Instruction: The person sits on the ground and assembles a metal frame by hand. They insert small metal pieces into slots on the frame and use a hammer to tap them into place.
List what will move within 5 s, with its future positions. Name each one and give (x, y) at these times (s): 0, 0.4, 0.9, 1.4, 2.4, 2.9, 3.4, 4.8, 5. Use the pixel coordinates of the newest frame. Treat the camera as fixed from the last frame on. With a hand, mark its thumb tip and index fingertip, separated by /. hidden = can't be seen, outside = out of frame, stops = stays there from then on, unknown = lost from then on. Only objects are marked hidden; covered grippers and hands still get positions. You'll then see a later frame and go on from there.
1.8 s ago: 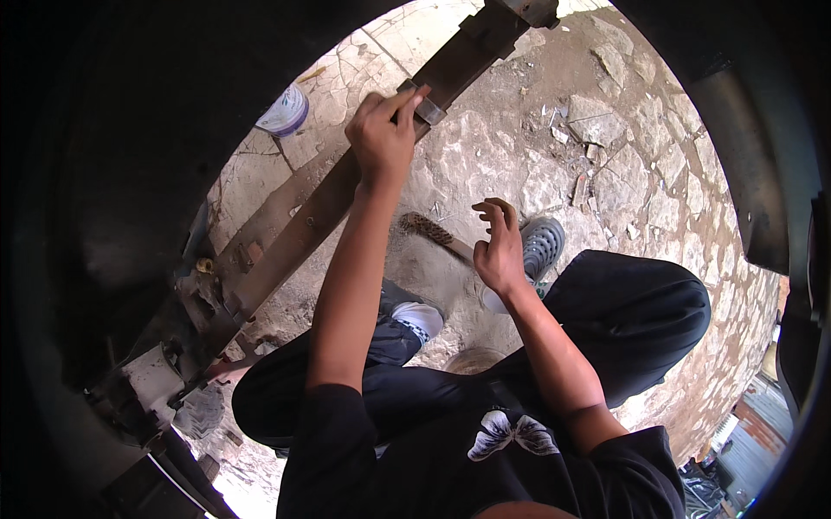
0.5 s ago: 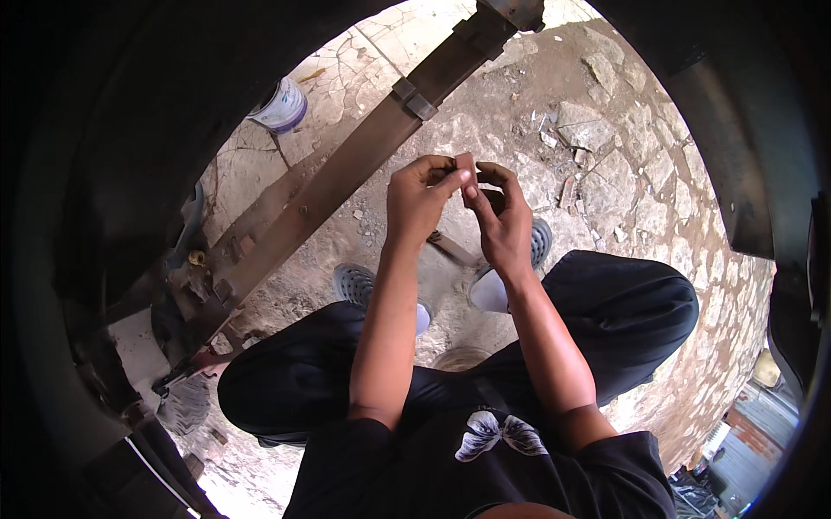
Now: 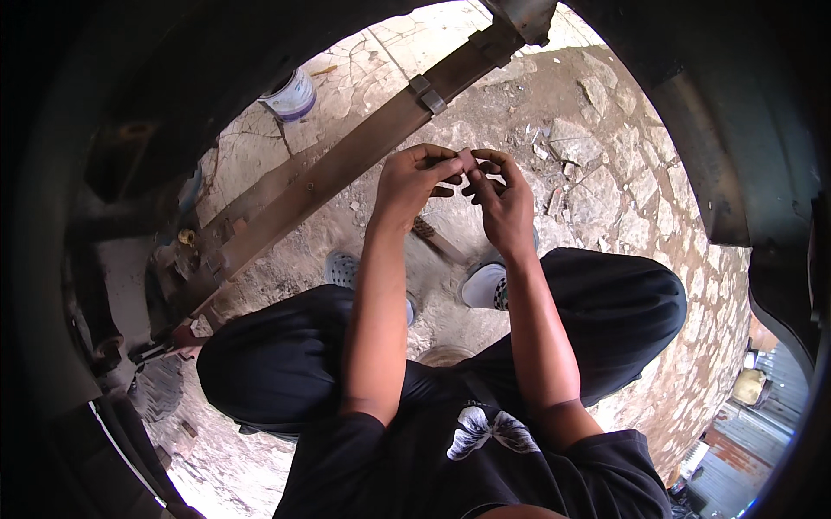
small folded reddish-brown sandpaper: (466, 161) (449, 153) (425, 119) (424, 139) (454, 87) (443, 81) (445, 97) (444, 92) (434, 75)
left hand: (460, 158)/(457, 160) (438, 148)/(438, 149) (408, 125)/(416, 127) (417, 136)/(420, 132) (443, 115)/(428, 82) (419, 135)/(417, 78) (421, 140)/(416, 104) (418, 140)/(410, 90) (422, 142)/(412, 96)
right hand: (472, 169)/(475, 157) (461, 160)/(464, 148) (434, 131)/(432, 111) (422, 151)/(429, 141) (466, 105)/(449, 84) (453, 98)/(441, 82) (455, 110)/(446, 95) (453, 102)/(440, 93) (447, 87)/(432, 78)

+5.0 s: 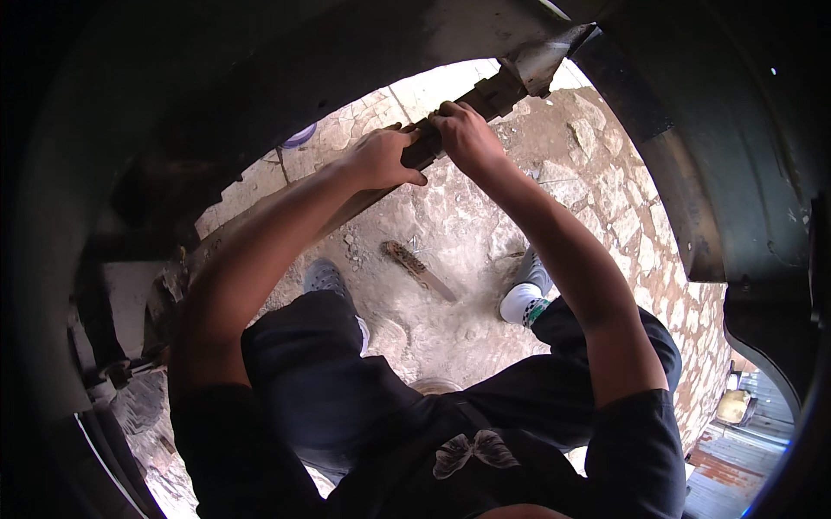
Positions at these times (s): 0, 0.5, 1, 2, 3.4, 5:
small folded reddish-brown sandpaper: (435, 118) hidden hidden (478, 146) (435, 132) (441, 123)
left hand: (420, 185)/(412, 137) (430, 198)/(426, 137) (422, 197)/(419, 137) (431, 160)/(414, 122) (434, 156)/(419, 128) (426, 170)/(409, 122)
right hand: (447, 131)/(432, 121) (441, 122)/(437, 123) (449, 136)/(435, 124) (468, 143)/(471, 142) (432, 128)/(458, 141) (437, 120)/(487, 124)

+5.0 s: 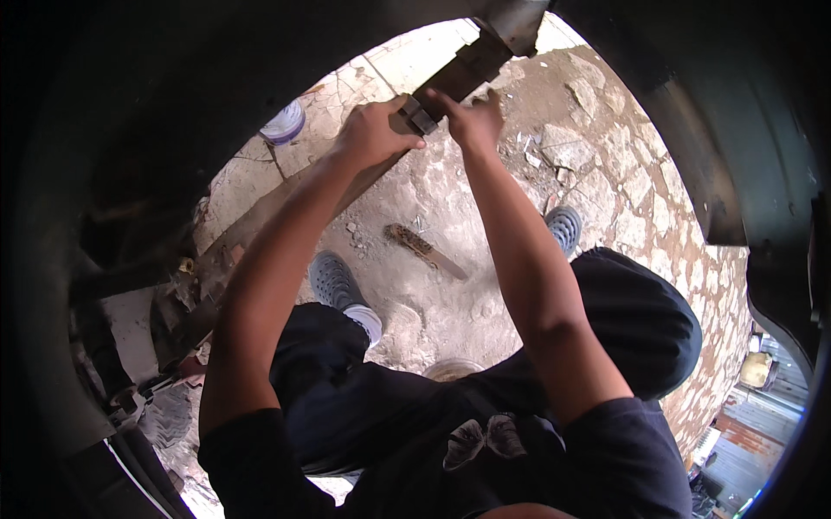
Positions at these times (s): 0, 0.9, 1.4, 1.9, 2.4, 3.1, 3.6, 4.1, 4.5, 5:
small folded reddish-brown sandpaper: (431, 99) (426, 88) (430, 79) (423, 89) (423, 106) (464, 183) (452, 179) (440, 178) (434, 184) (427, 185)
left hand: (420, 148)/(397, 101) (424, 155)/(404, 105) (424, 155)/(401, 103) (422, 152)/(399, 105) (416, 151)/(394, 104) (415, 140)/(408, 101) (452, 200)/(445, 184) (431, 198)/(429, 172) (416, 181)/(419, 174) (424, 185)/(420, 178)
right hand: (425, 96)/(481, 95) (425, 98)/(493, 101) (428, 85)/(495, 92) (422, 91)/(492, 90) (423, 102)/(500, 102) (460, 176)/(460, 185) (462, 173)/(465, 175) (447, 178)/(446, 181) (445, 179)/(448, 166) (444, 188)/(447, 179)

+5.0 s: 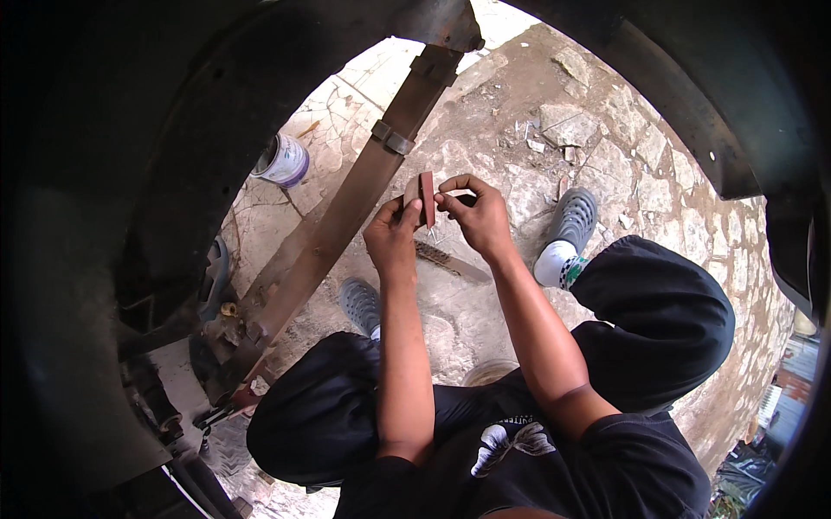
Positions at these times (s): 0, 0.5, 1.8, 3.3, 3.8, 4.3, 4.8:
small folded reddish-brown sandpaper: (421, 200) (435, 204) (454, 206) (476, 220) (479, 219) (478, 220) (487, 225)
left hand: (416, 201)/(414, 194) (428, 205)/(425, 197) (455, 198)/(445, 190) (476, 207)/(468, 187) (477, 208)/(469, 192) (480, 209)/(473, 201) (484, 210)/(481, 202)
right hand: (436, 199)/(440, 189) (451, 200)/(451, 190) (473, 214)/(470, 196) (493, 217)/(494, 203) (495, 218)/(499, 206) (487, 224)/(496, 212) (489, 226)/(495, 218)

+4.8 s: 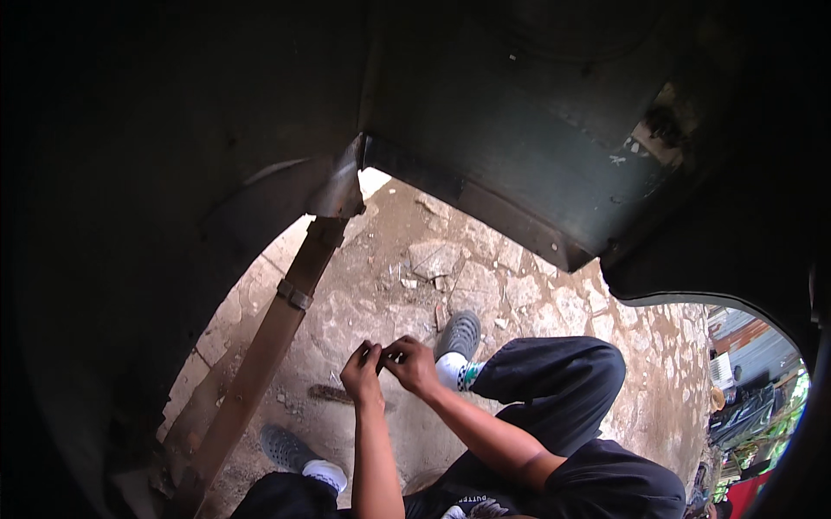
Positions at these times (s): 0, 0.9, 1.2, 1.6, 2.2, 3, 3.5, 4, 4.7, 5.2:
small folded reddish-brown sandpaper: (380, 358) (285, 290) (277, 273) (282, 273) (284, 261) (286, 258) (295, 248) (294, 237) (308, 252) (313, 250)
left hand: (375, 347)/(371, 340) (293, 285)/(288, 285) (291, 268)/(284, 270) (297, 268)/(290, 272) (300, 258)/(289, 258) (303, 264)/(288, 264) (313, 252)/(299, 252) (312, 242)/(299, 245) (323, 253)/(312, 257) (329, 248)/(318, 254)
right hand: (383, 358)/(386, 351) (400, 348)/(395, 342) (398, 344)/(393, 339) (402, 332)/(392, 327) (397, 329)/(396, 315) (405, 320)/(408, 297) (416, 321)/(419, 296) (411, 325)/(416, 299) (407, 339)/(413, 310) (406, 341)/(412, 311)

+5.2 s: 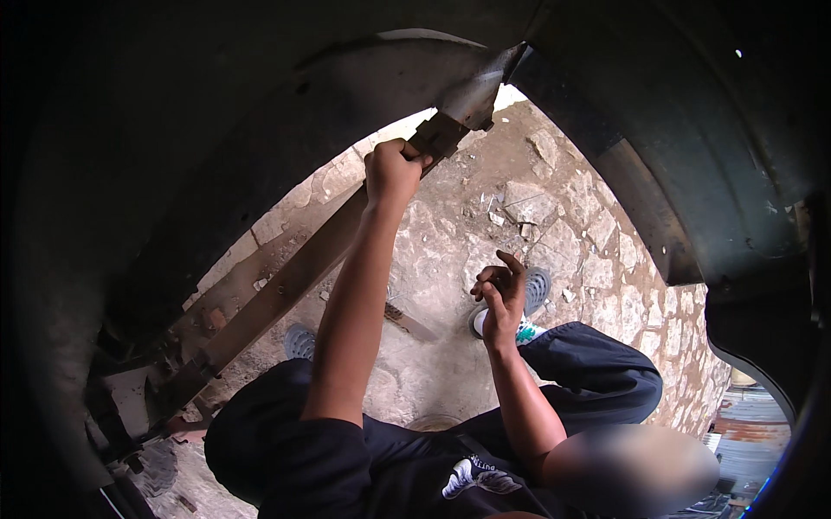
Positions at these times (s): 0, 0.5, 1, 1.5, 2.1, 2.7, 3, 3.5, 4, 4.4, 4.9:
left hand: (432, 157)/(417, 160) (428, 155)/(415, 158) (421, 158)/(412, 162) (424, 160)/(413, 165) (424, 156)/(414, 161) (409, 144)/(399, 145) (409, 156)/(409, 150) (412, 156)/(415, 150) (410, 167)/(412, 168) (414, 162)/(414, 163) (425, 169)/(423, 172)
right hand: (484, 284)/(500, 254) (480, 288)/(489, 258) (478, 287)/(486, 256) (467, 287)/(474, 260) (467, 287)/(474, 257) (463, 285)/(466, 262) (460, 283)/(463, 263) (468, 283)/(481, 257) (480, 282)/(491, 257) (479, 277)/(488, 251) (482, 286)/(485, 258)

